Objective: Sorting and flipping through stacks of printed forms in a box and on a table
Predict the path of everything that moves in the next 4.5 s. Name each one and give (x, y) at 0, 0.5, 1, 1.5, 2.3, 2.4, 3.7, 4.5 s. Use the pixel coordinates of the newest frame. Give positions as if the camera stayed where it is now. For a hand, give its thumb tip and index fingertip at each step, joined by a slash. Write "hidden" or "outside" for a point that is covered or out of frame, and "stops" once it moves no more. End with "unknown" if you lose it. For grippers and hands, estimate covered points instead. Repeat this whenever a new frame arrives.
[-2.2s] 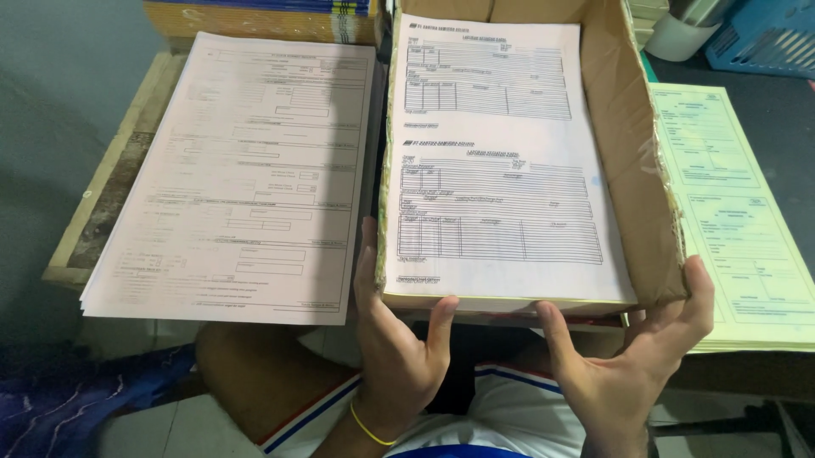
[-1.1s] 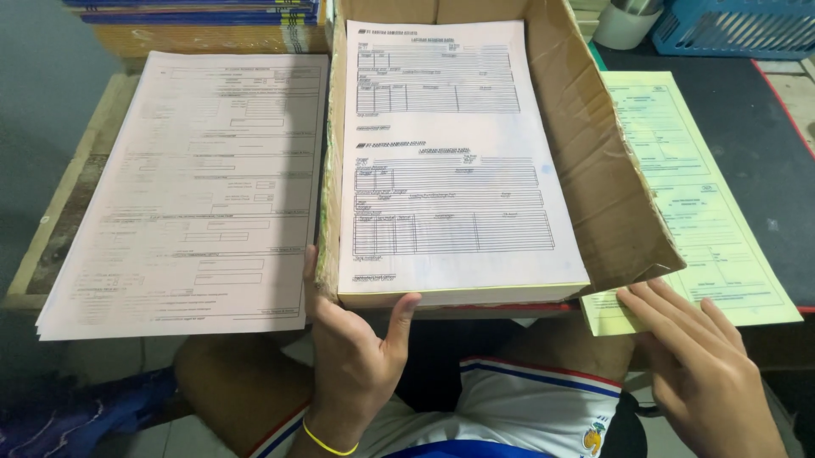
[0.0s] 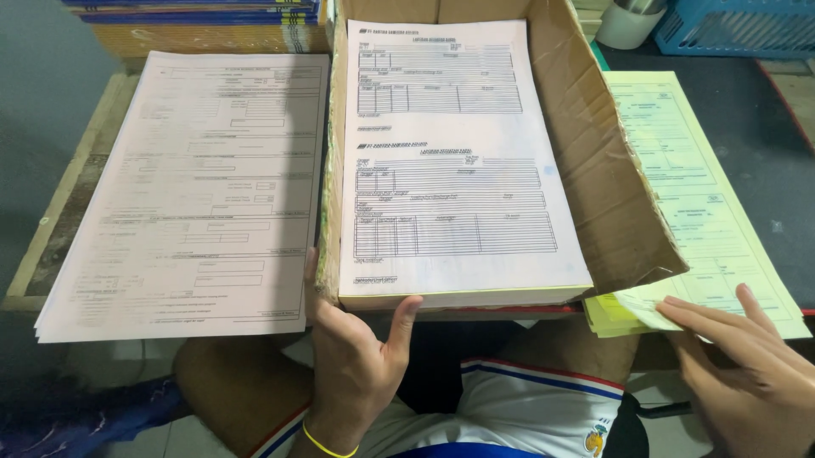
yellow four-panel form: (700, 197) (721, 234) (679, 141) (511, 154) (449, 168) (448, 173) (442, 158) (442, 158)
left hand: (415, 302)/(316, 267) (411, 302)/(312, 267) (415, 298)/(312, 253) (402, 349)/(318, 249) (380, 330)/(312, 230) (380, 328)/(312, 232) (385, 321)/(297, 262) (307, 362)/(261, 313)
right hand: (678, 338)/(667, 300) (762, 287)/(773, 306) (760, 258)/(733, 261) (470, 313)/(446, 300) (406, 348)/(396, 314) (419, 351)/(405, 309) (674, 266)/(678, 209) (519, 306)/(639, 215)

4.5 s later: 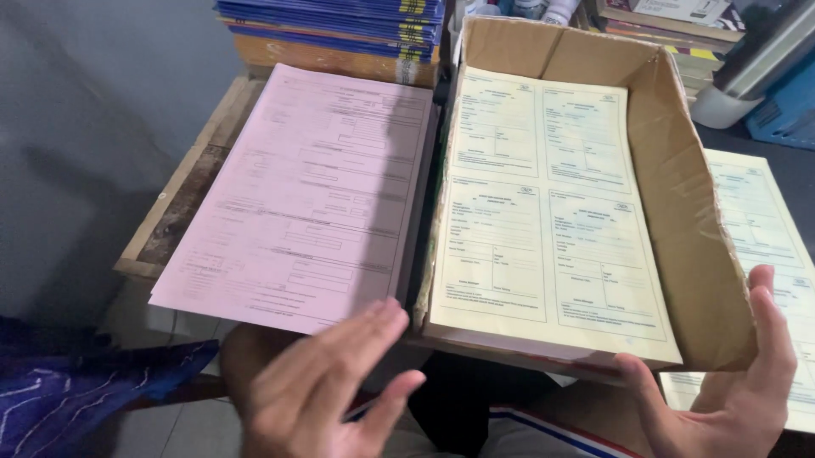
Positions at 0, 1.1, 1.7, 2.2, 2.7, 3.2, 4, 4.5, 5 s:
pink form with text boxes: (312, 193) (296, 173) (534, 202) (547, 229) (552, 198) stops
yellow four-panel form: (764, 242) (764, 242) (764, 242) (764, 242) (764, 242) (764, 242) (807, 272) stops
left hand: (422, 372)/(392, 317) (250, 264)/(242, 277) (574, 373)/(573, 344) (610, 382)/(614, 365) (609, 359)/(630, 333) (521, 319)/(447, 261) (512, 350)/(430, 277) stops
right hand: (617, 358)/(780, 293) (629, 339)/(674, 279) (636, 357)/(754, 282) (644, 379)/(696, 311) (644, 358)/(775, 287) (628, 371)/(806, 303) (780, 426)/(748, 365) (784, 426)/(746, 375) (769, 401)/(734, 366)

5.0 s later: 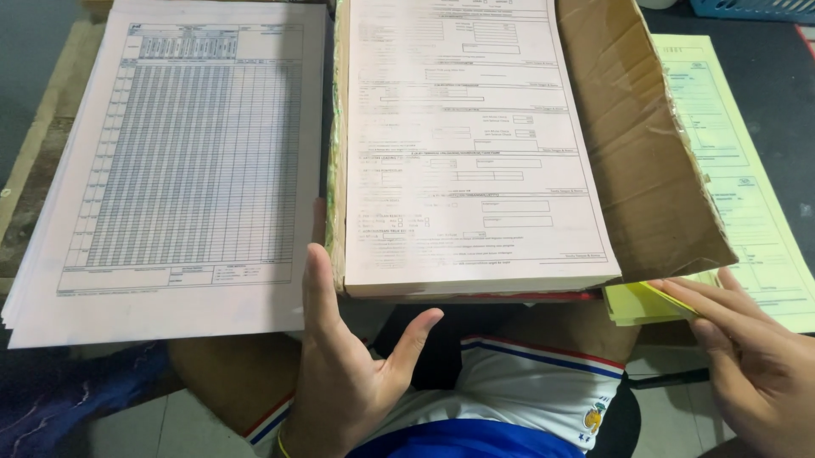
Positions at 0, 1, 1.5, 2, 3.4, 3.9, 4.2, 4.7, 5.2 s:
yellow four-panel form: (732, 176) (729, 176) (754, 194) (625, 163) (487, 115) stops
pink form with dense grid: (185, 165) (185, 165) (185, 165) (185, 165) (185, 165) (189, 173) (149, 192) (280, 201) (339, 198)
left hand: (432, 318)/(314, 262) (432, 316)/(320, 256) (432, 313)/(321, 257) (436, 328)/(319, 266) (285, 374)/(212, 291) (142, 317)/(125, 294) (44, 315)/outside (276, 395)/(263, 397) unknown
right hand: (700, 316)/(666, 285) (697, 326)/(687, 282) (721, 270)/(742, 249) (633, 291)/(595, 221) unknown

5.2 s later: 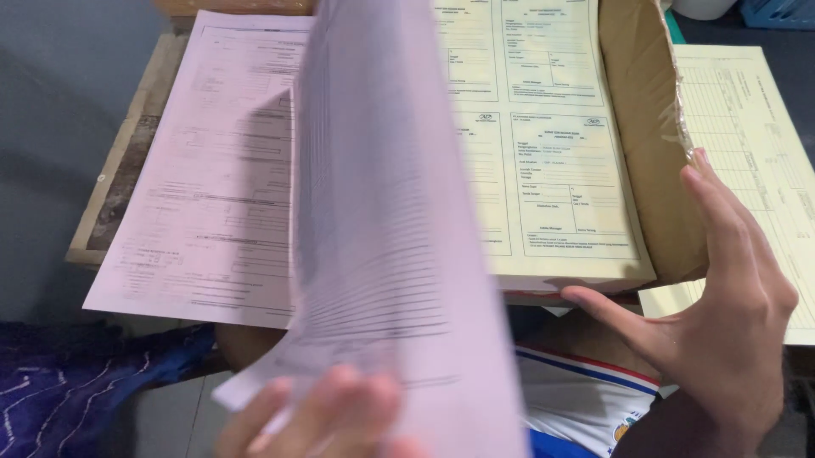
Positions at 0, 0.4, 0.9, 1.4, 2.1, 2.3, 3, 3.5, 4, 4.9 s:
pink form with dense grid: (372, 197) (428, 197) (503, 159) (508, 145) (507, 125) (507, 125) (507, 125) (507, 125) (507, 125) hidden
yellow form with lined table: (751, 159) (751, 159) (751, 159) (751, 159) (751, 159) (751, 159) (781, 179) (695, 160) (520, 147) (498, 132)
right hand: (567, 287)/(696, 173) (591, 303)/(700, 171) (625, 300)/(703, 172) (594, 323)/(701, 179) (592, 298)/(723, 178) (634, 340)/(773, 232) (769, 352)/(771, 336) (776, 299)/(721, 225) (452, 297)/(403, 261) (556, 284)/(579, 230)

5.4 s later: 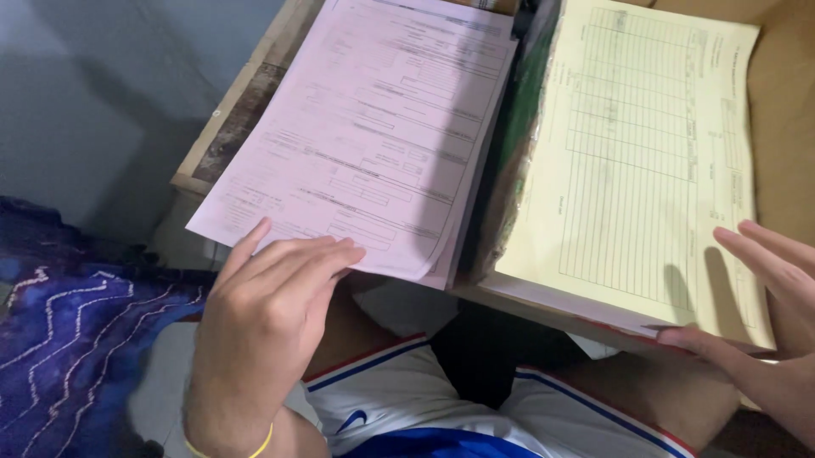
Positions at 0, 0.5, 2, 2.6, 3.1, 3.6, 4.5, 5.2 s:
pink form with text boxes: (376, 134) (384, 130) (679, 155) (679, 155) (679, 155) (679, 155) hidden hidden
yellow form with table and emblem: outside outside outside outside outside outside (659, 172) (645, 167)
left hand: (331, 269)/(355, 253) (320, 218)/(303, 212) (566, 304)/(519, 216) (564, 299)/(528, 220) (561, 300)/(523, 217) (560, 308)/(525, 223) (574, 339)/(494, 222) (482, 308)/(466, 261)
right hand: (674, 332)/(727, 236) (670, 337)/(730, 234) (721, 334)/outside (780, 439)/(804, 383) unknown

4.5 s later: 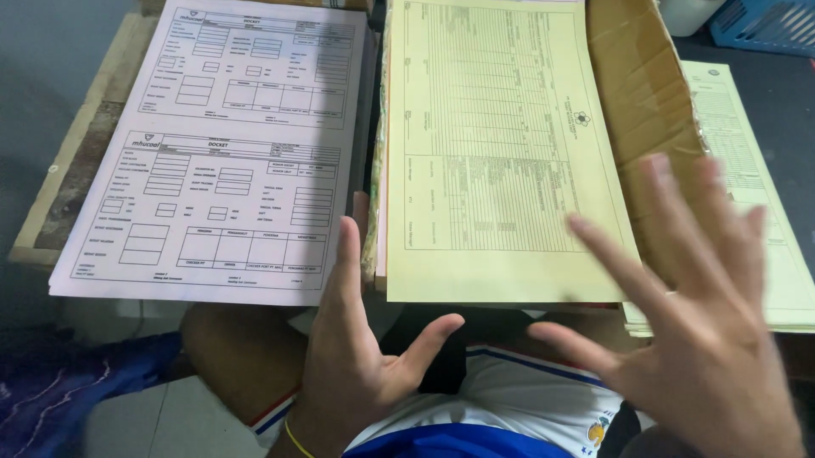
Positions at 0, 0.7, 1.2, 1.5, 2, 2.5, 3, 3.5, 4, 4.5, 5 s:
pink docket form: (227, 146) (227, 146) (227, 156) (225, 155) (217, 151) (207, 159) (163, 153) (464, 259) (459, 239) (489, 200) (440, 165)
left hand: (457, 322)/(345, 231) (346, 321)/(309, 282) (244, 316)/(243, 293) (252, 308)/(240, 291) (216, 289)/(213, 278) (194, 296)/(201, 297) (214, 313)/(223, 280) (553, 368)/(558, 334) (541, 348)/(533, 349) (566, 355)/(554, 345) (519, 330)/(513, 320)
right hand: (544, 340)/(579, 222) (581, 295)/(681, 186) (580, 297)/(679, 192) (580, 295)/(676, 194) (579, 299)/(675, 197) (571, 294)/(665, 192) (569, 292)/(668, 193) (615, 316)/(649, 236) (581, 319)/(684, 191) (563, 282)/(564, 180) (545, 335)/(535, 218)

